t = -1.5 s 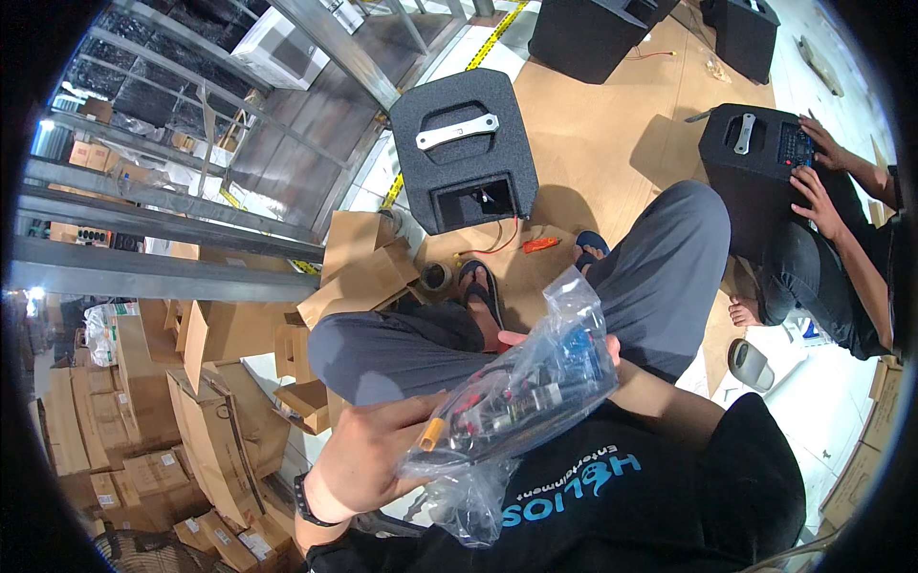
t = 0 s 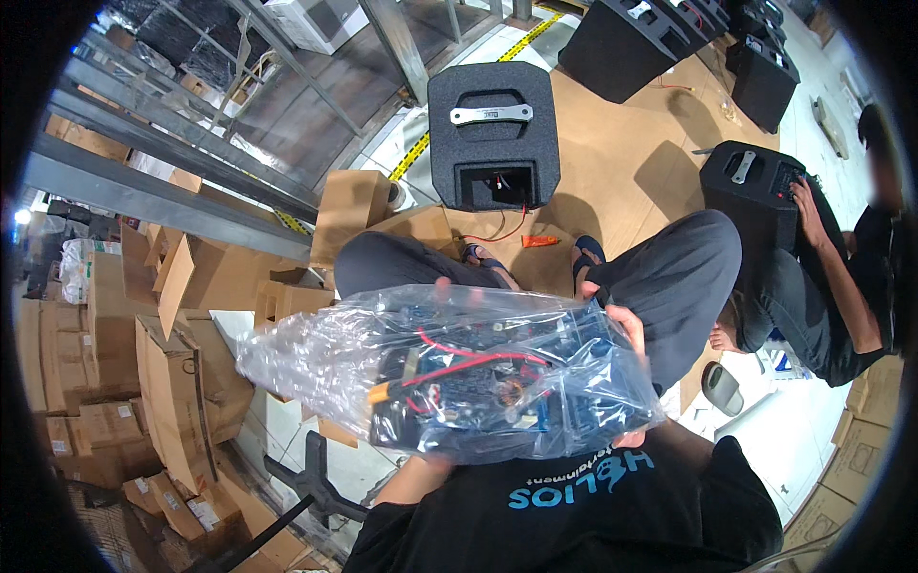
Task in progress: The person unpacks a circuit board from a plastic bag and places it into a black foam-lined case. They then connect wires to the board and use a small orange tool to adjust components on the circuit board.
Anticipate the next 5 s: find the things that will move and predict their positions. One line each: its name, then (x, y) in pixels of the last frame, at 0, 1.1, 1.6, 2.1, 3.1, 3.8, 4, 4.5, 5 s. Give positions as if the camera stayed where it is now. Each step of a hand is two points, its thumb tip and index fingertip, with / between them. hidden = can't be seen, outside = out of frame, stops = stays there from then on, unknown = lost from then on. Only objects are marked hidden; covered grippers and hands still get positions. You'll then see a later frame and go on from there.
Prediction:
blue circuit board on black panel: (502, 380) (443, 312) (400, 350) (404, 407) (578, 274) (620, 230) (635, 219) (580, 225) (535, 295)
clear plastic bag: (452, 372) (453, 309) (413, 354) (412, 410) (655, 278) (603, 255) (635, 227) (595, 251) (557, 302)
left hand: (490, 428)/(490, 329) (433, 374)/(403, 306) (468, 394)/(392, 269) (480, 515)/(349, 356) (572, 364)/(541, 265) (549, 303)/(551, 294) (507, 249)/(518, 219) (596, 344)/(601, 91) (498, 405)/(454, 234)
right hand: (613, 445)/(605, 297) (555, 366)/(525, 225) (509, 327)/(510, 304) (545, 330)/(511, 331) (651, 273)/(600, 271) (649, 226)/(609, 216) (664, 226)/(627, 212) (636, 227)/(579, 225) (612, 257)/(570, 269)

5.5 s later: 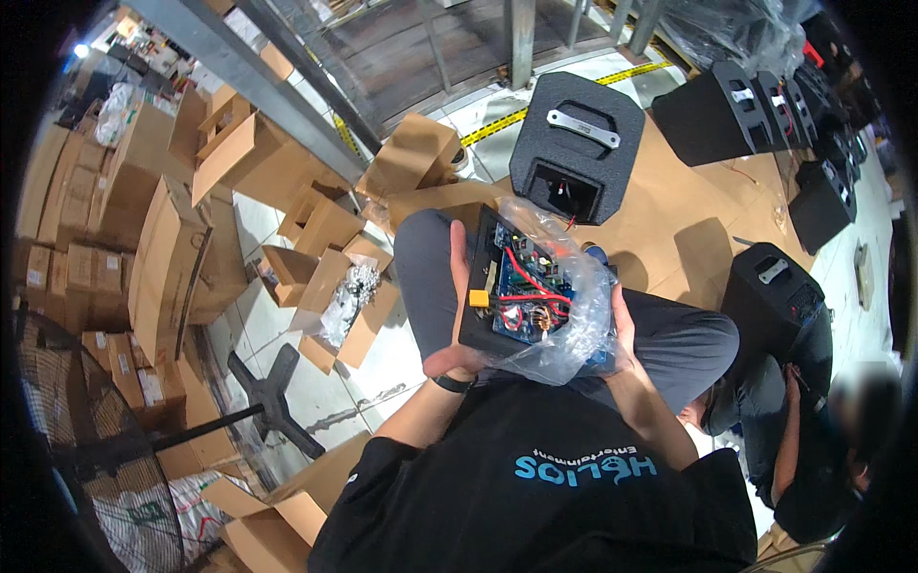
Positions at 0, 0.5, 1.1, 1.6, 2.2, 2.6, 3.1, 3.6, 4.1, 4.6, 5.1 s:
blue circuit board on black panel: (528, 294) (552, 282) (522, 283) (314, 314) (175, 437) (166, 453) (222, 393) (228, 382) (248, 337) (241, 347) (261, 339)
clear plastic bag: (567, 308) (586, 314) (560, 311) (468, 335) (324, 338) (362, 307) (443, 209) (444, 297) (487, 325) (510, 251) (428, 230)
long narrow cardboard box: (445, 201) (445, 201) (445, 201) (445, 201) (445, 201) (445, 201) (445, 201) (445, 201) (445, 201) (445, 201) (388, 236)
left hand: (425, 374)/(463, 226) (541, 379)/(564, 305) (508, 345)/(454, 202) (286, 352)/(265, 248) (138, 490)/(118, 420) (135, 508)/(115, 439) (159, 438)/(155, 357) (165, 421)/(169, 345) (173, 371)/(193, 289) (162, 371)/(188, 292) (181, 359)/(218, 284)
right hand: (620, 282)/(579, 273) (633, 287)/(587, 272) (627, 283)/(568, 274) (542, 315)/(543, 313) (422, 267)/(428, 262) (450, 231)/(452, 224) (512, 235)/(519, 196) (508, 268)/(501, 241) (513, 383)/(496, 372) (505, 231)/(509, 230) (418, 225)/(404, 224)

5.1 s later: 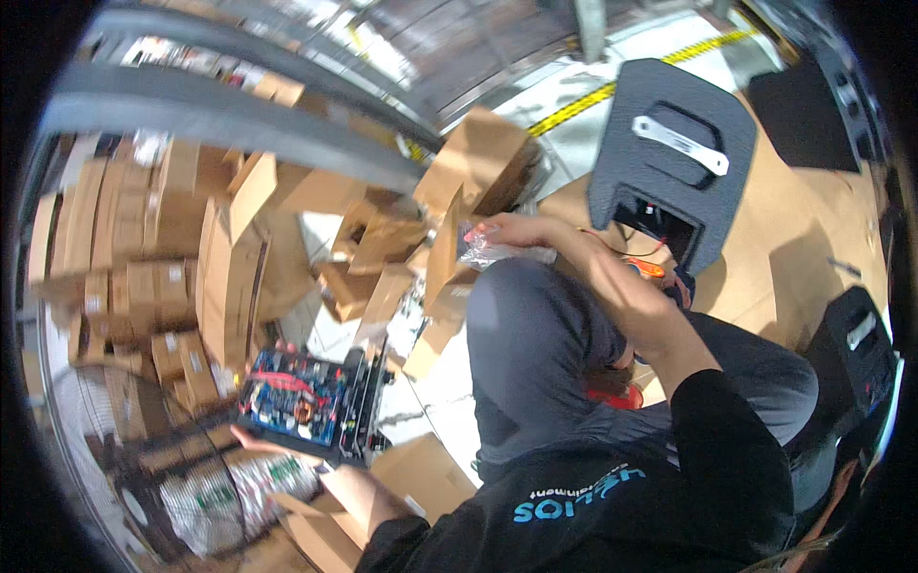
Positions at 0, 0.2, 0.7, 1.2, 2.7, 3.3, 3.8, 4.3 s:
blue circuit board on black panel: (308, 404) (308, 424) (309, 468) (312, 464) hidden (439, 425) (556, 402) (663, 388)
clear plastic bag: (495, 251) (473, 263) (479, 300) (453, 316) (448, 402) hidden hidden hidden
long narrow cardboard box: (450, 258) (446, 274) (459, 301) (431, 304) (454, 390) hidden hidden (469, 450)
left hand: (234, 428)/(258, 356) (242, 457)/(253, 384) (261, 495)/(263, 436) (266, 495)/(264, 440) unknown
right hand: (482, 248)/(468, 241) (466, 274)/(449, 271) (446, 306)/(453, 302) (424, 311)/(428, 313) (461, 421)/(455, 413) (593, 412)/(561, 359) (598, 474)/(642, 367) (719, 452)/(724, 377)

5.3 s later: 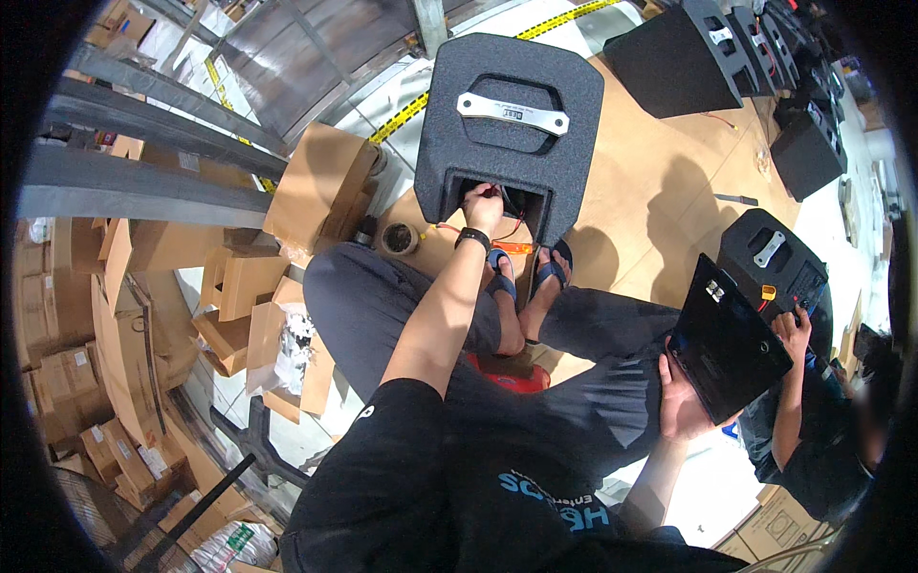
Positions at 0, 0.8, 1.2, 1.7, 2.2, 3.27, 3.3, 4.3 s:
blue circuit board on black panel: (727, 341) (622, 402) (622, 378) (621, 385) (611, 383) (600, 377) (600, 377) (513, 295)
thin wire with white connector: (495, 193) (493, 205) (486, 220) (475, 233) (490, 230) (513, 248) (514, 250) hidden
left hand: (493, 189)/(497, 191) (496, 229)/(487, 226) (474, 248)/(475, 238) (453, 252)/(449, 251) (486, 267)/(480, 276) (534, 267)/(541, 271) (534, 274)/(541, 275) (476, 248)/(479, 234)
right hand: (742, 410)/(724, 341) (713, 413)/(675, 328) (712, 405)/(683, 344) (711, 410)/(682, 336) (697, 403)/(678, 322) (627, 421)/(673, 326) (623, 422)/(670, 326) (496, 338)/(546, 252)

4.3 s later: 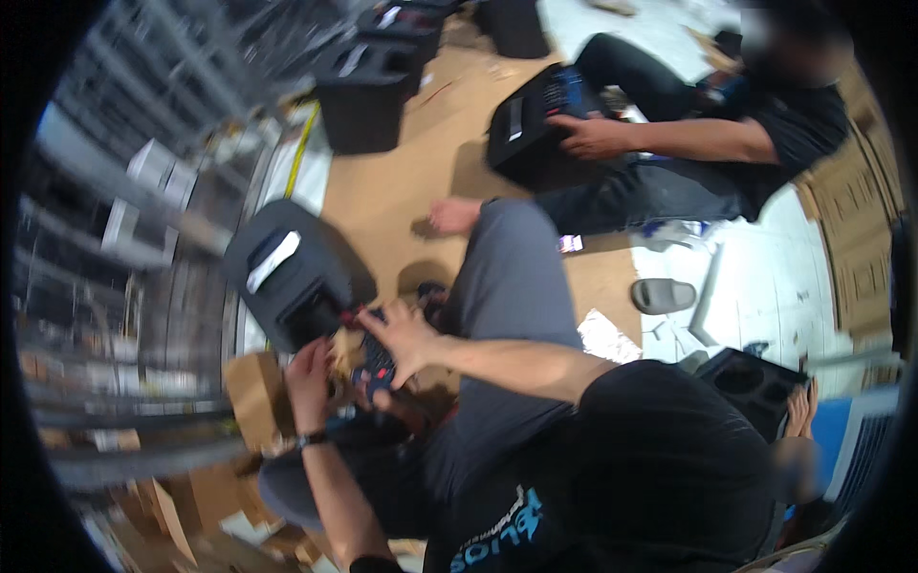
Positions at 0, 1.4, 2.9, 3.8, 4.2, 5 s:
blue circuit board on black panel: (376, 351) (435, 364) (431, 358) (425, 363) (388, 348) (311, 276)
thin wire with white connector: hidden (346, 328) (339, 321) (340, 320) (338, 323) (266, 293)
left hand: (320, 348)/(322, 339) (365, 338)/(368, 342) (356, 333)/(366, 327) (365, 331)/(368, 328) (363, 340)/(362, 333) (265, 303)/(263, 289)
right hand: (399, 385)/(364, 309) (465, 390)/(427, 331) (451, 378)/(427, 320) (435, 363)/(420, 317) (405, 350)/(381, 314) (270, 258)/(269, 246)

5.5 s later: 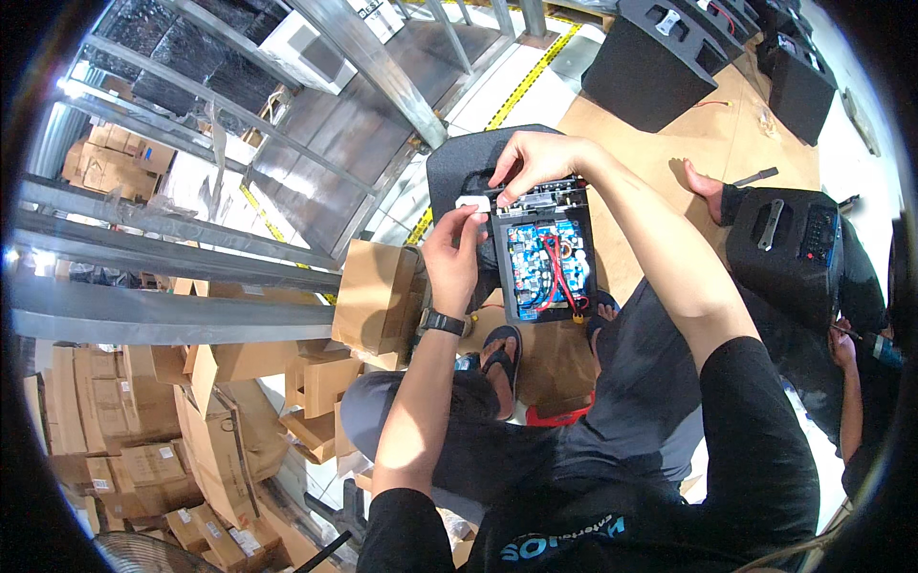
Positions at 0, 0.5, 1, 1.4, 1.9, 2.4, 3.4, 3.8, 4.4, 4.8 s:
thin wire with white connector: (480, 218) (475, 206) (478, 210) (474, 220) (459, 227) (465, 222) (458, 232) (457, 234) (459, 219) (465, 205)
left hand: (476, 216)/(474, 208) (479, 209)/(472, 199) (477, 217)/(473, 204) (481, 221)/(469, 216) (440, 210)/(452, 200) (465, 226)/(460, 208) (453, 241)/(454, 235) (459, 238)/(452, 230) (459, 221)/(454, 211) (463, 216)/(467, 208)
right hand: (506, 207)/(498, 189) (498, 190)/(503, 167) (486, 190)/(513, 177) (488, 188)/(514, 175) (490, 191)/(518, 170) (482, 193)/(516, 164) (464, 177)/(500, 159) (463, 174)/(499, 158) stops

